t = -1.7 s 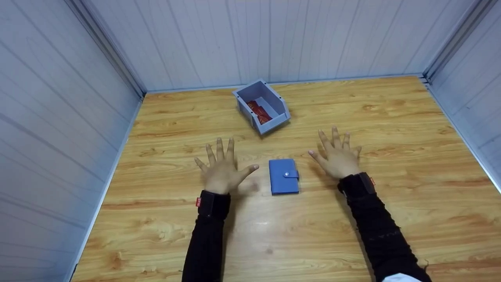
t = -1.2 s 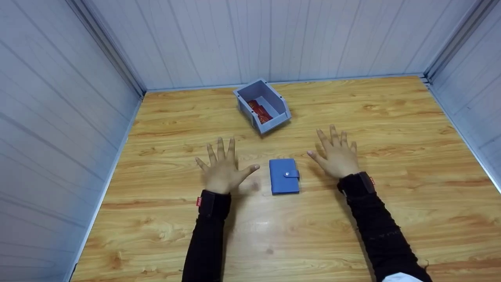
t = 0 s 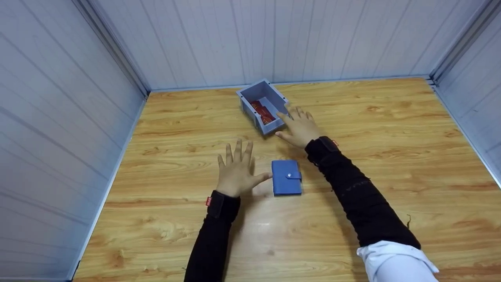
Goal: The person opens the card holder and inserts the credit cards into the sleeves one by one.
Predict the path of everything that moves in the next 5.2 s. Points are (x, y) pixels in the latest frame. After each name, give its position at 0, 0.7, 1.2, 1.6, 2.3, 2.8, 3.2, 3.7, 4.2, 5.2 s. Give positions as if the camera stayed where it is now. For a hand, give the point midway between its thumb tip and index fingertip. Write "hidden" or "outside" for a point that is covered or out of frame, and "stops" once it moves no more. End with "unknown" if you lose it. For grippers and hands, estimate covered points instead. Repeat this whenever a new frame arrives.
gray plastic bin: (265, 107) (264, 107) (266, 107) (272, 109) (288, 112) (301, 115) (314, 119) (328, 126) (337, 130) (346, 138)
left hand: (257, 156) (281, 175) (282, 178) (282, 179) (282, 179) (283, 180) (284, 181) (284, 182) stops
right hand: (275, 121) (267, 129) (269, 128) (276, 129) (291, 133) (304, 137) (315, 142) (327, 149) (334, 154) (340, 162)

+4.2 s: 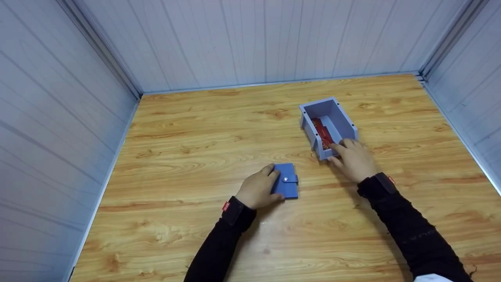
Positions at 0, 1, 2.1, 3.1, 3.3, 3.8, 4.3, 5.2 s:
gray plastic bin: (329, 128) (338, 135) stops
right hand: (327, 152) (333, 159) (296, 164) (283, 179) (284, 179) (284, 179) (284, 178) (292, 174)

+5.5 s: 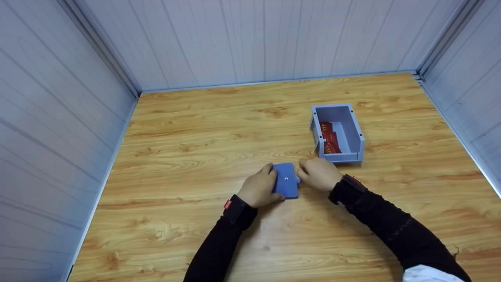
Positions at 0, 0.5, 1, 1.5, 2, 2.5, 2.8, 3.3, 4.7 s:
blue card holder: (283, 181) (284, 181) (284, 181) (284, 180) (284, 180) (283, 181) (282, 181) (283, 180) (268, 182)
left hand: (278, 182) (278, 182) (278, 181) (280, 181) (286, 178) (290, 175) (289, 175) (282, 169) (246, 175)
right hand: (300, 170) (311, 172) stops

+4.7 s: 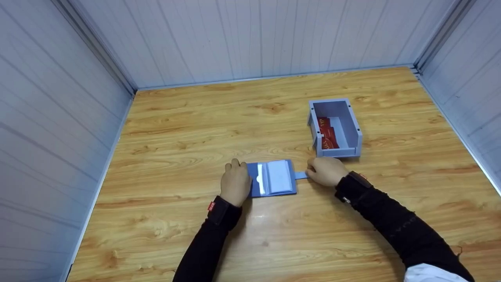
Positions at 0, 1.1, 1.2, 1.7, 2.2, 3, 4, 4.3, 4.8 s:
left hand: (244, 172) (256, 179) stops
right hand: (307, 171) (310, 171) (311, 169) (322, 143) (324, 121) (324, 128) (323, 126) (328, 125) (328, 122)

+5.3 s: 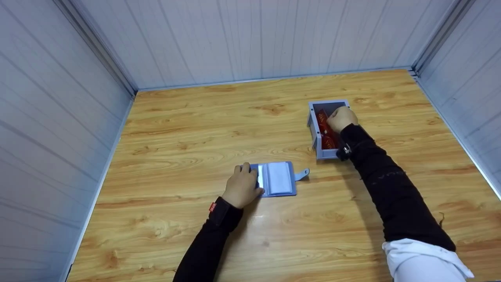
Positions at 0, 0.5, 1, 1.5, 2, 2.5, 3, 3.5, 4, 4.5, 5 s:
red VIP card: (323, 122) (323, 120) (326, 114) (313, 115) (291, 142) (277, 159) (276, 164) (274, 167) (273, 166) (270, 166) (261, 161)
left hand: (257, 181) (257, 181) (257, 181) (257, 181) (257, 182) (257, 182) (257, 182) (256, 175) (262, 161) (259, 161) (250, 157)
right hand: (332, 121) (332, 119) (335, 111) (321, 116) (297, 142) (284, 158) (282, 163) (280, 166) (279, 166) (277, 166) (281, 161)

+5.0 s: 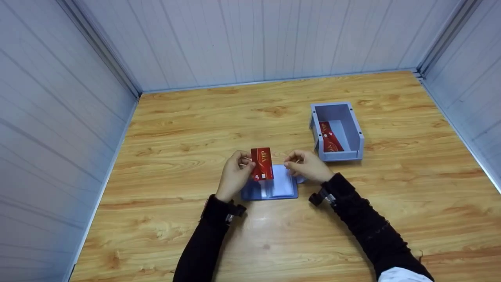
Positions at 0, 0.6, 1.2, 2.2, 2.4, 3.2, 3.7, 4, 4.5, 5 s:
red VIP card: (261, 164) (259, 172) (262, 178) (266, 181) (269, 181) (276, 180) (277, 180) stops
left hand: (251, 160) (250, 163) (252, 168) (256, 171) (257, 172) (264, 171) (265, 171) stops
right hand: (282, 163) (287, 172) (288, 177) stops

